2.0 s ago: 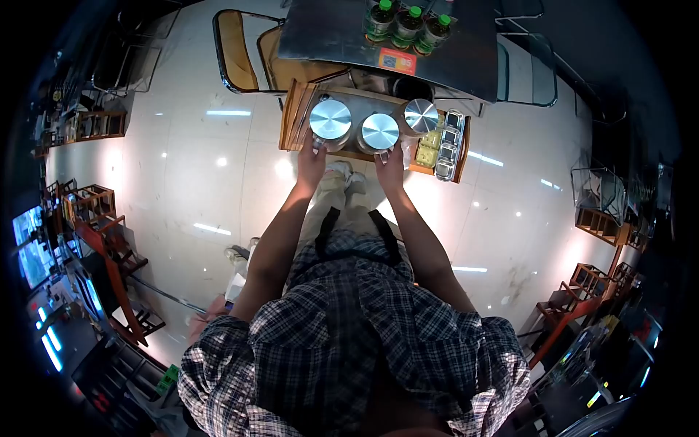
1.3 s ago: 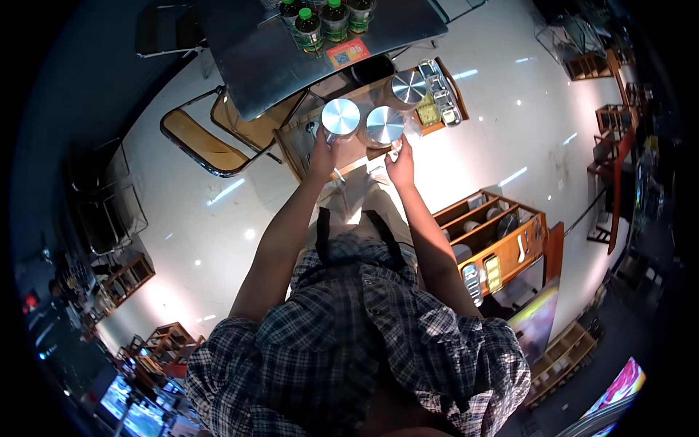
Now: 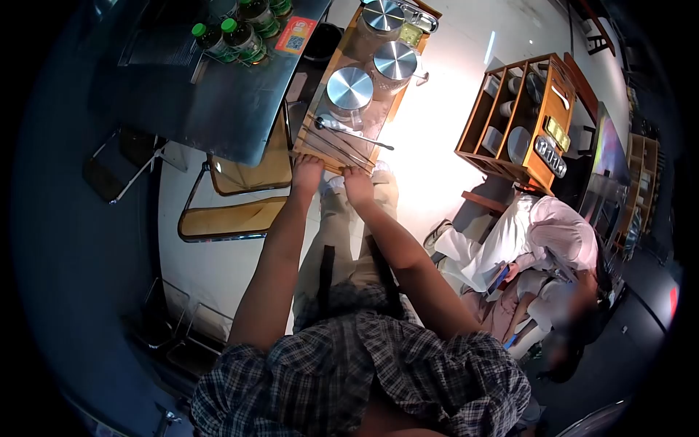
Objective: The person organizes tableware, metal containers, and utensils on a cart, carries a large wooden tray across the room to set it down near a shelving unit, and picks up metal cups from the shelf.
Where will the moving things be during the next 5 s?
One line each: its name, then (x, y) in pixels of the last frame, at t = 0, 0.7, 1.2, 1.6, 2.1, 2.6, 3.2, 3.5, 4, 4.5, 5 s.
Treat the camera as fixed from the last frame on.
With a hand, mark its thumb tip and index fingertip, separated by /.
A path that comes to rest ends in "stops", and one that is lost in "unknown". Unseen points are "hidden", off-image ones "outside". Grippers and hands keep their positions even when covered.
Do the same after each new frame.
wooden serving cart: (365, 93) (368, 104) (377, 78) stops
clear pitcher with steel lid: (393, 64) (393, 64) (393, 64) (392, 74) (423, 89) (535, 88) (592, 103) (596, 110) (602, 110) (595, 69) (595, 69)
left hand: (319, 167)/(319, 165) (334, 180)/(335, 179) (350, 143)/(343, 119) (415, 107)/(417, 84) (447, 100)/(445, 62) (546, 102)/(550, 80) (590, 103)/(601, 99) (595, 108)/(602, 108) (595, 100)/(604, 100) (537, 56)/(545, 42) (463, 86)/(463, 69)
right hand: (349, 179)/(348, 173) (364, 187)/(364, 184) (404, 150)/(419, 133) (422, 94)/(422, 75) (452, 105)/(449, 94) (552, 106)/(552, 94) (592, 118)/(592, 116) (589, 122)/(587, 124) (593, 118)/(594, 121) (551, 65)/(555, 56) (471, 84)/(467, 64)

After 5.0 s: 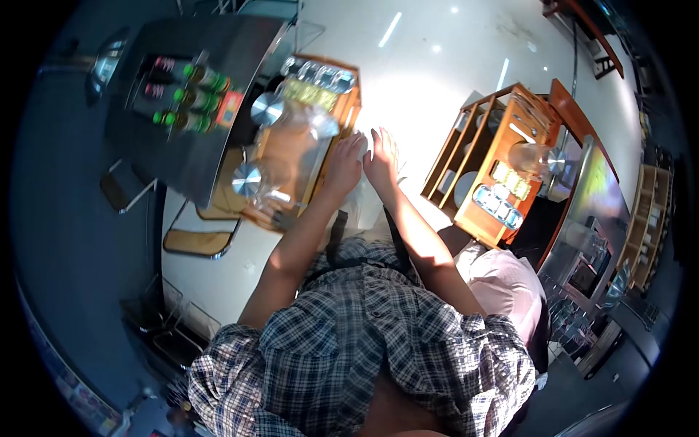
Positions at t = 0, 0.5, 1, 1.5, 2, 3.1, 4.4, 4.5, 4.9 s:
wooden serving cart: (297, 147) (297, 147) (315, 137) (351, 141) (353, 169) (336, 185) (349, 166) stops
left hand: (357, 156)/(363, 139) (331, 185)/(334, 176) (296, 193)/(297, 181) (322, 187)/(324, 182) (328, 205)/(330, 204) (315, 231)/(316, 225) (327, 229)/(325, 232) (328, 228)/(326, 231) (329, 234)/(327, 240)
right hand: (372, 151)/(374, 131) (348, 179)/(349, 170) (327, 209)/(327, 199) (341, 193)/(341, 190) (350, 213)/(350, 211) (342, 232)/(341, 226) (396, 88)/(400, 73) (394, 84)/(398, 79) (388, 75)/(393, 78)

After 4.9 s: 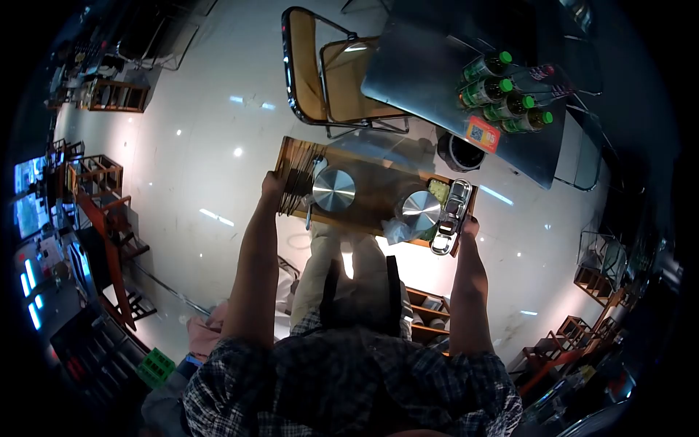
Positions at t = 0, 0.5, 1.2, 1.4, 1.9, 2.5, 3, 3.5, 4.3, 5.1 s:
wooden serving cart: (375, 197) (349, 198) (259, 180) (237, 179) (199, 186) (164, 175) (160, 155) (153, 148) (154, 147) (146, 195)
left hand: (283, 177)/(275, 175) (253, 176)/(252, 175) (181, 170)/(182, 168) (166, 180)/(168, 178) (150, 217)/(153, 220) (136, 231)/(141, 235) (134, 217)/(140, 221) (127, 210)/(133, 213) (131, 206)/(135, 207) (152, 264)/(156, 264)
right hand: (467, 210)/(464, 214) (453, 210)/(451, 215) (380, 191)/(380, 197) (359, 173)/(363, 178) (284, 119)/(294, 122) (203, 72)/(214, 74) (202, 60)/(212, 62) (197, 58)/(205, 61) (196, 60)/(202, 64) (145, 102)/(152, 101)

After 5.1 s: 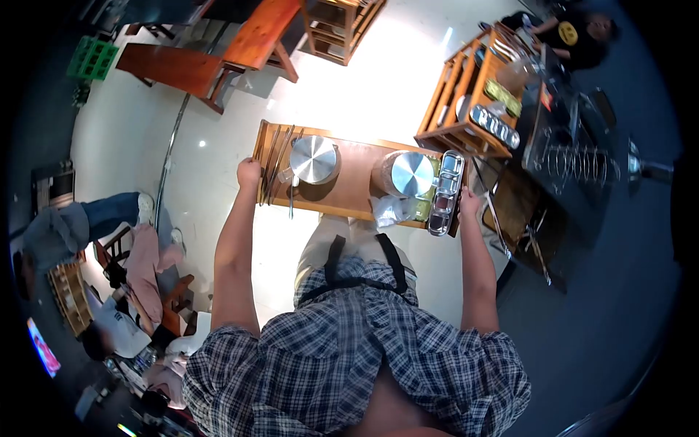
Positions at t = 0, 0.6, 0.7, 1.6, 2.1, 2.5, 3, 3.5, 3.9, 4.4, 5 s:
wooden serving cart: (357, 176) (307, 152) (303, 153) (290, 139) stops
clear pitcher with steel lid: (407, 175) (407, 175) (407, 175) (407, 175) (407, 175) (330, 101) (309, 116) (299, 113) (302, 92) (371, 9) outside
left hand: (255, 158)/(254, 157) (213, 187)/(214, 185) (211, 190)/(212, 189) (214, 184)/(216, 183) (186, 181)/(181, 177) (260, 123)/(254, 98) (288, 106)/(264, 78) (283, 96)/(257, 74) (290, 49)/(264, 25) outside outside
right hand: (465, 184)/(460, 188) (426, 107)/(424, 116) (417, 99)/(416, 107) (380, 73)/(385, 74) (339, 81)/(339, 59) (302, 90)/(286, 68) (305, 91)/(293, 82) (307, 85)/(291, 80) (319, 36)/(290, 29) outside outside

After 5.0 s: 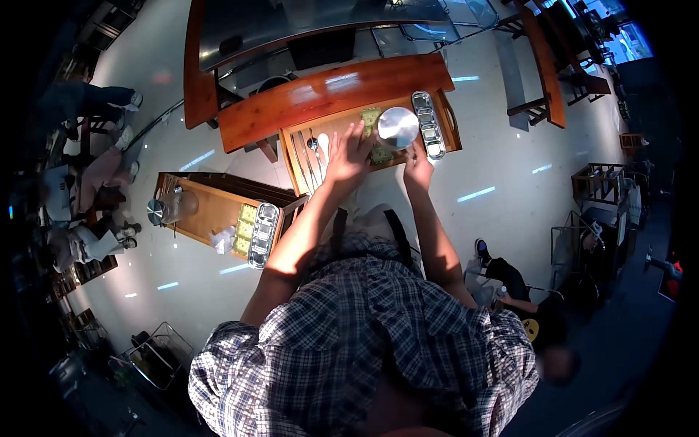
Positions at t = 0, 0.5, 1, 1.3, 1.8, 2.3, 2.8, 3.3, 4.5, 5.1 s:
clear pitcher with steel lid: (396, 129) (412, 117) (418, 113) (411, 119) stops
crumpled clear plastic bag: (223, 239) (223, 239) (223, 239) (223, 239) (223, 239) (223, 239) (229, 236) (233, 228) (381, 167) (382, 144)
left hand: (366, 163)/(374, 134) (372, 153)/(370, 127) (381, 159)/(377, 136) (364, 169)/(359, 148) (276, 228)/(269, 215) (243, 255)/(241, 246) (240, 255)/(242, 248) (246, 247)/(245, 241) (374, 174)/(380, 161) (378, 144)/(376, 133)
right hand: (409, 155)/(413, 143) (421, 137)/(426, 127) (433, 136)/(439, 127) (412, 156)/(413, 152) (317, 198)/(312, 193) (249, 241)/(244, 238) (258, 241)/(254, 239) (252, 237)/(241, 228) (385, 169)/(379, 159) (396, 155)/(392, 137)

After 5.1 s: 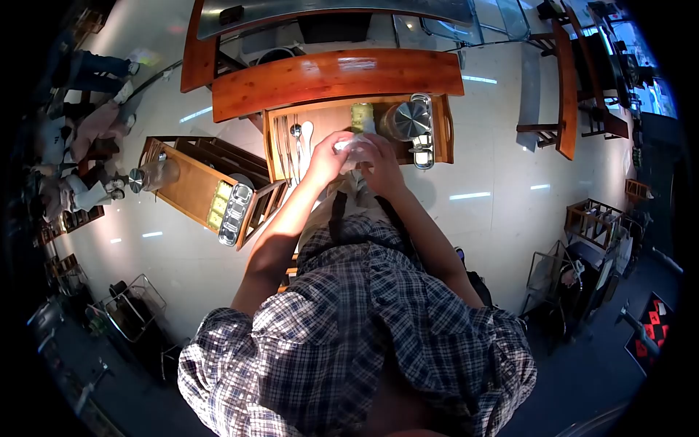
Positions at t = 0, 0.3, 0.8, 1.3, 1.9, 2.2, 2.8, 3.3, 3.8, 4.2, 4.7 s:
clear pitcher with steel lid: (406, 121) (406, 121) (406, 121) (406, 121) (394, 125) (393, 123) (322, 137) stops
crumpled clear plastic bag: (353, 151) (369, 151) (462, 148) (437, 161) (353, 161) (301, 156) (297, 160) (339, 162) (409, 142) (393, 138) (384, 134)
left hand: (350, 149)/(350, 136) (369, 153)/(373, 144) (448, 168)/(458, 156) (429, 170)/(432, 160) (348, 173)/(344, 165) (302, 173)/(295, 165) (298, 175)/(290, 165) (338, 170)/(333, 161) (402, 150)/(398, 138) (388, 138)/(382, 134) (374, 137)/(371, 135)
right hand: (367, 164)/(365, 145) (375, 157)/(379, 139) (453, 153)/(451, 144) (434, 160)/(430, 138) (388, 140)/(402, 107) (386, 140)/(405, 104) (322, 153)/(322, 121) (368, 147)/(370, 128) (409, 138)/(406, 129) (399, 133)/(401, 130) (399, 136)/(415, 121)

